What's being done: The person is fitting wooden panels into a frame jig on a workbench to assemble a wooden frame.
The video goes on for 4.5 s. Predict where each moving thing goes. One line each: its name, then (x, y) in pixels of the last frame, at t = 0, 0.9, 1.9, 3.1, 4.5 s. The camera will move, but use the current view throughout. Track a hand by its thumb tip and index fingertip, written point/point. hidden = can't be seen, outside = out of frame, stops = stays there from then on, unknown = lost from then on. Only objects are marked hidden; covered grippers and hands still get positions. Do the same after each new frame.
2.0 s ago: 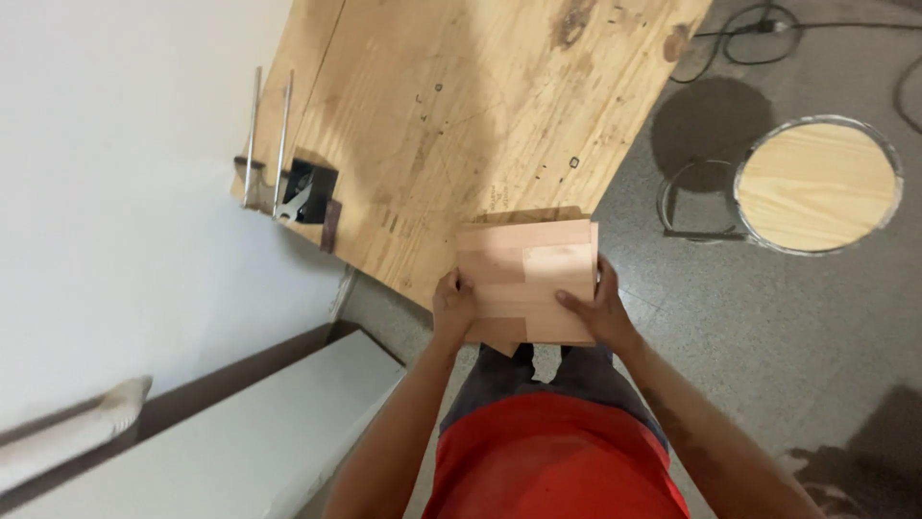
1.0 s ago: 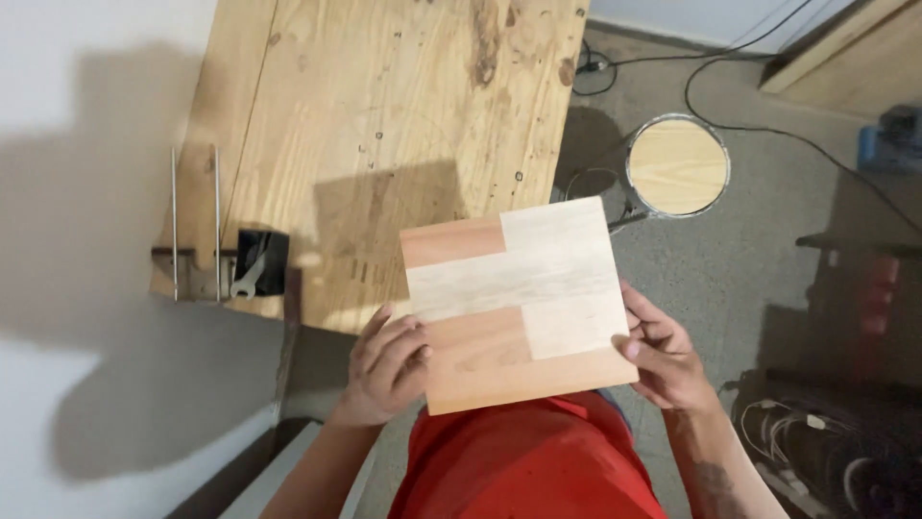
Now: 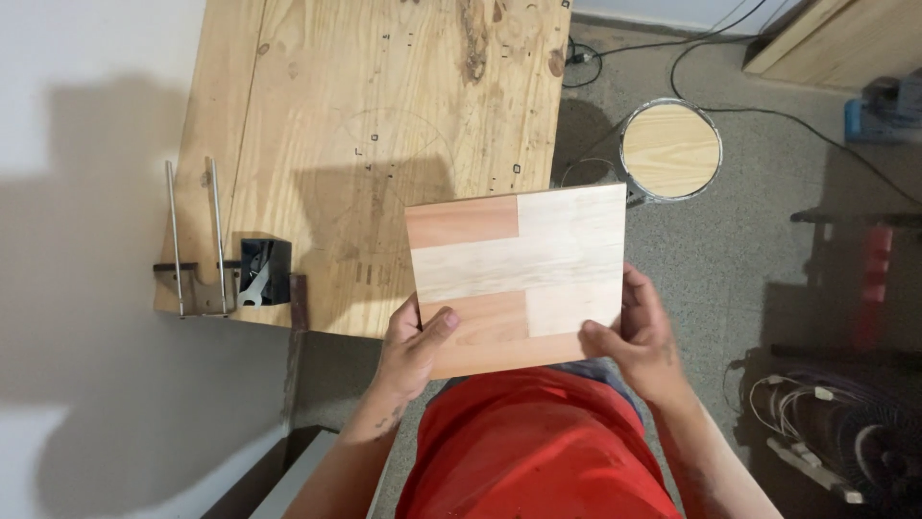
patchwork wooden panel with reddish blocks: (519, 284) (558, 318) (564, 371) (676, 289) (588, 294)
left hand: (454, 307)/(454, 277) (492, 341)/(485, 326) (487, 327)/(477, 282) (509, 366)/(488, 341) (507, 278)/(493, 242)
right hand: (580, 330)/(611, 260) (570, 350)/(684, 273) (620, 374)/(625, 351) (669, 365)/(704, 379) (616, 361)/(624, 313)

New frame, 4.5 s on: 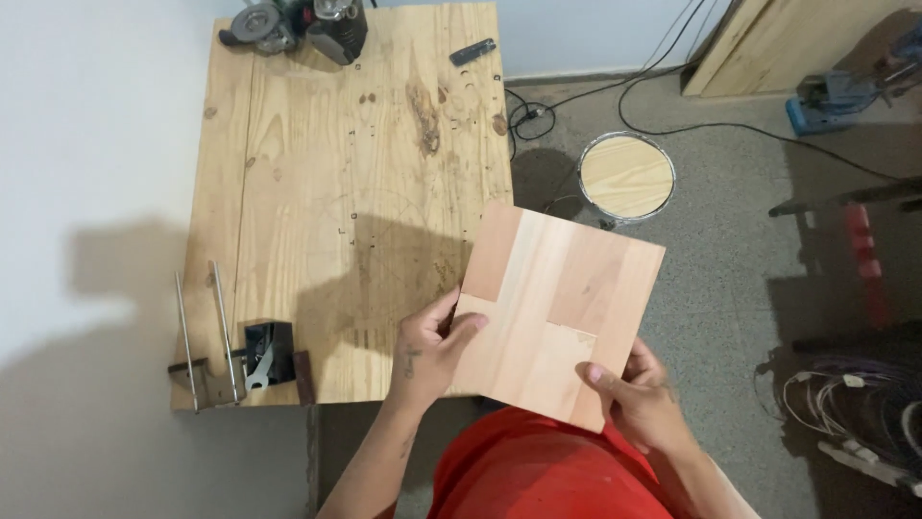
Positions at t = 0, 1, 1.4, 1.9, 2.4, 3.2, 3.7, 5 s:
patchwork wooden panel with reddish blocks: (550, 314) (671, 295) (656, 273) (651, 259) (642, 240) (572, 251) (551, 251) (576, 191)
pale wooden panel with dark emblem: hidden (502, 318) (504, 318) (492, 324) (438, 332) (468, 295) (470, 254) (524, 231)
left hand: (471, 312)/(458, 284) (476, 360)/(458, 359) (477, 352)/(464, 358) (454, 355)/(455, 359) (408, 379)/(411, 382) (459, 344)/(456, 339) (476, 314)/(473, 307) (553, 266)/(540, 257)
right hand: (589, 371)/(591, 326) (681, 333)/(694, 312) (681, 304)/(684, 288) (684, 286)/(671, 263) (677, 270)/(656, 250) (608, 282)/(593, 266) (588, 303)/(576, 289) (590, 263)/(575, 243)

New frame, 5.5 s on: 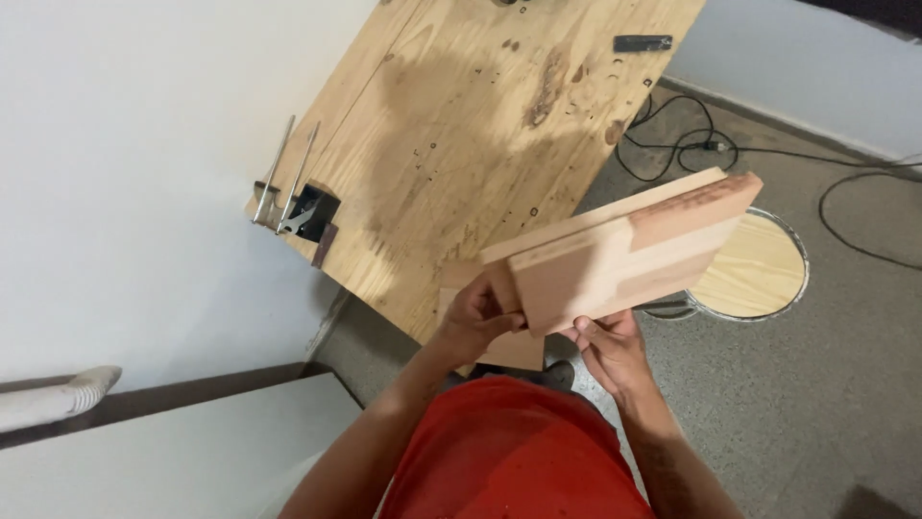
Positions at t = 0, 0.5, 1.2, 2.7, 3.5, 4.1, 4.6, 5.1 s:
patchwork wooden panel with reddish blocks: (628, 259) (503, 236) (456, 337) (481, 378) (460, 379) (469, 389) (532, 409) (510, 422)
pale wooden panel with dark emblem: (501, 264) (401, 263) (449, 272) (357, 307) (387, 332) (387, 334) (394, 315) (406, 312)
left hand: (524, 320)/(511, 308) (460, 299)/(437, 267) (369, 319)/(405, 330) (304, 283)/(326, 304) (352, 303)/(375, 316) (344, 299)/(365, 308) (341, 281)/(367, 298) (355, 284)/(376, 297)
right hand: (573, 315)/(583, 278) (561, 303)/(578, 266) (497, 332)/(506, 303) (525, 388)/(529, 410) (510, 376)/(526, 399) (517, 393)/(527, 410) (574, 456)/(557, 454) (542, 449)/(539, 476)

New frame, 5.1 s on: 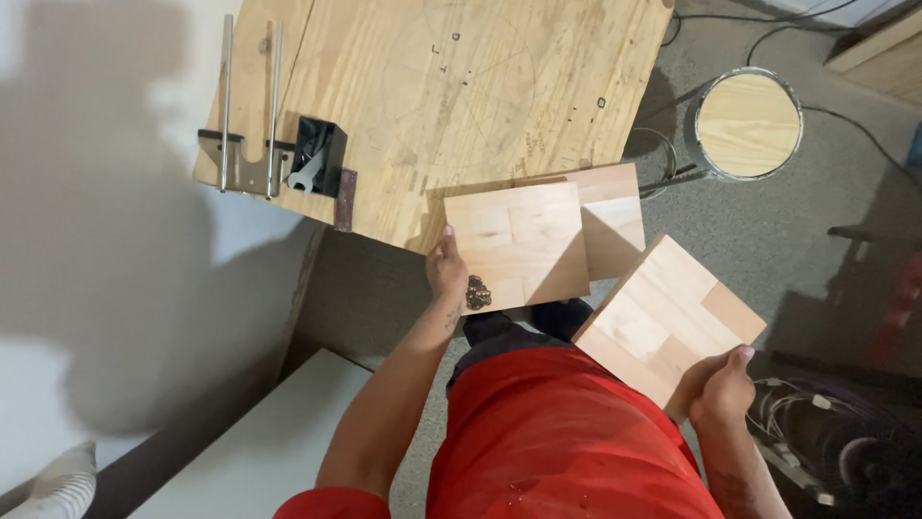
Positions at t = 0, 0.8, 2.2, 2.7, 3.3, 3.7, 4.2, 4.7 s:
patchwork wooden panel with reddish blocks: (668, 327) (657, 328) (544, 305) (531, 296) (600, 275) (629, 297) (651, 308) (659, 305)
pale wooden panel with dark emblem: (516, 245) (487, 260) hidden (510, 231) (567, 210) (565, 255) hidden hidden
left hand: (447, 227)/(460, 238) (421, 241)/(434, 251) (499, 273)/(489, 287) (479, 285)/(451, 252) (555, 269)/(511, 236) (582, 302)/(517, 291) (602, 285)/(562, 295) (588, 296)/(567, 285)
right hand: (742, 340)/(715, 367) (743, 337)/(716, 360) (587, 301)/(615, 263) (613, 290)/(605, 261) (667, 247)/(648, 224) (670, 247)/(642, 235) (680, 265)/(642, 247) (701, 276)/(660, 219)

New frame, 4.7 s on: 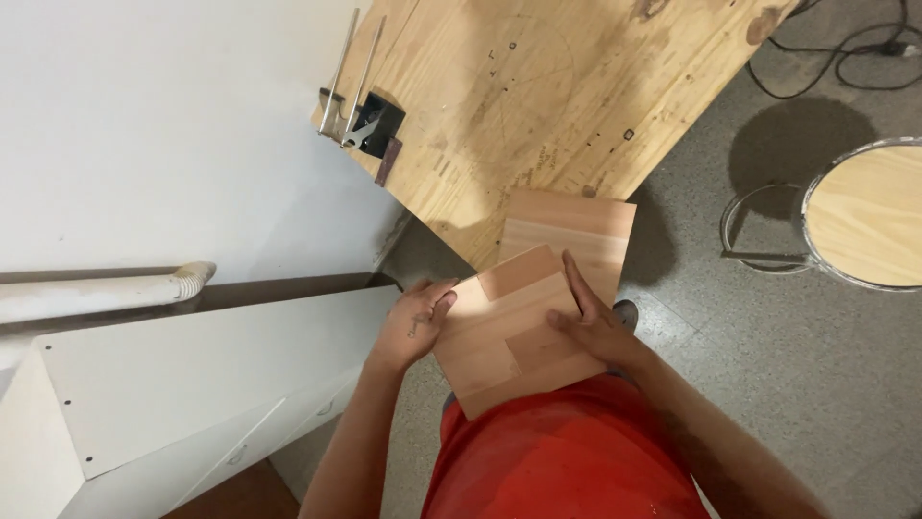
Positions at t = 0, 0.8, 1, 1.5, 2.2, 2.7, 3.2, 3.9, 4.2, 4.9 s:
patchwork wooden panel with reddish blocks: (514, 332) (528, 311) (513, 308) (488, 315) (463, 301) (405, 334) (369, 370) (345, 382) stops
pale wooden panel with dark emblem: hidden hidden hidden (562, 302) (546, 266) (473, 308) (410, 346) (379, 362) stops
left hand: (454, 295)/(459, 283) (428, 294)/(444, 287) (457, 302)/(445, 304) (417, 319)/(438, 326) (400, 295)/(404, 300) (359, 310)/(352, 274) (311, 365)/(302, 333) (293, 374)/(275, 359) (284, 369)/(269, 363) (298, 368)/(269, 357)
right hand: (543, 318)/(555, 257) (568, 303)/(591, 254) (546, 309)/(576, 248) (553, 298)/(546, 269) (541, 295)/(545, 261) (458, 348)/(479, 307) (423, 402)/(446, 355) (405, 413)/(429, 367) stops

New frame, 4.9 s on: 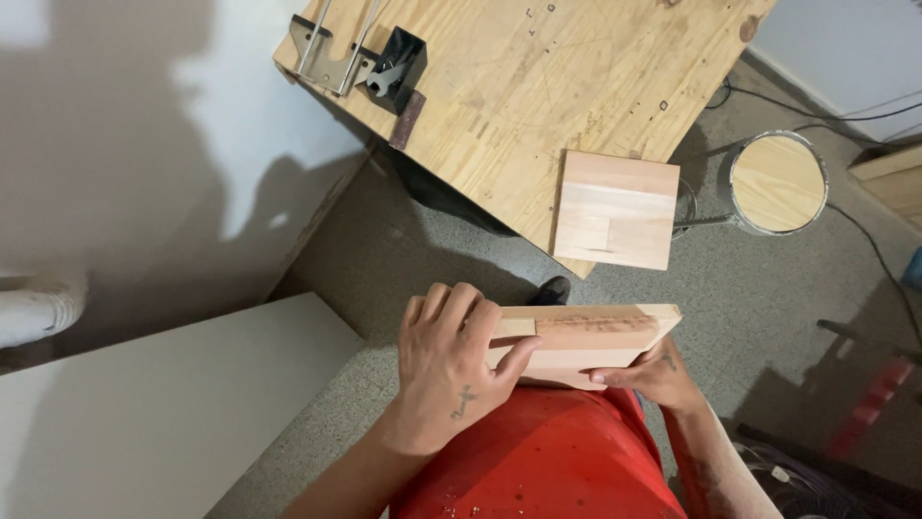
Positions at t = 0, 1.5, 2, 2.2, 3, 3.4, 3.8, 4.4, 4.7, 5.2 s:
patchwork wooden panel with reddish blocks: (545, 355) (575, 385) (561, 352) (561, 352) (484, 314) (481, 311) (486, 313) (511, 310) (471, 279) (395, 237)
pale wooden panel with dark emblem: (605, 310) (666, 239) (689, 240) (688, 239) (627, 297) (600, 313) (604, 317) (629, 296) (620, 304) (633, 290)
left hand: (537, 338)/(484, 333) (529, 479)/(542, 459) (524, 423)/(539, 439) (520, 421)/(535, 436) (415, 298)/(411, 271) (422, 288)/(412, 262) (431, 290)/(421, 264) (458, 297)/(440, 257) (400, 273)/(392, 246) (358, 262)/(341, 211)
right hand: (594, 381)/(596, 320) (736, 283)/(703, 328) (754, 285)/(716, 327) (753, 286)/(713, 323) (689, 289)/(674, 351) (638, 290)/(616, 330) (637, 295)/(615, 330) (623, 297)/(617, 333) (681, 284)/(667, 348) (734, 275)/(716, 356)

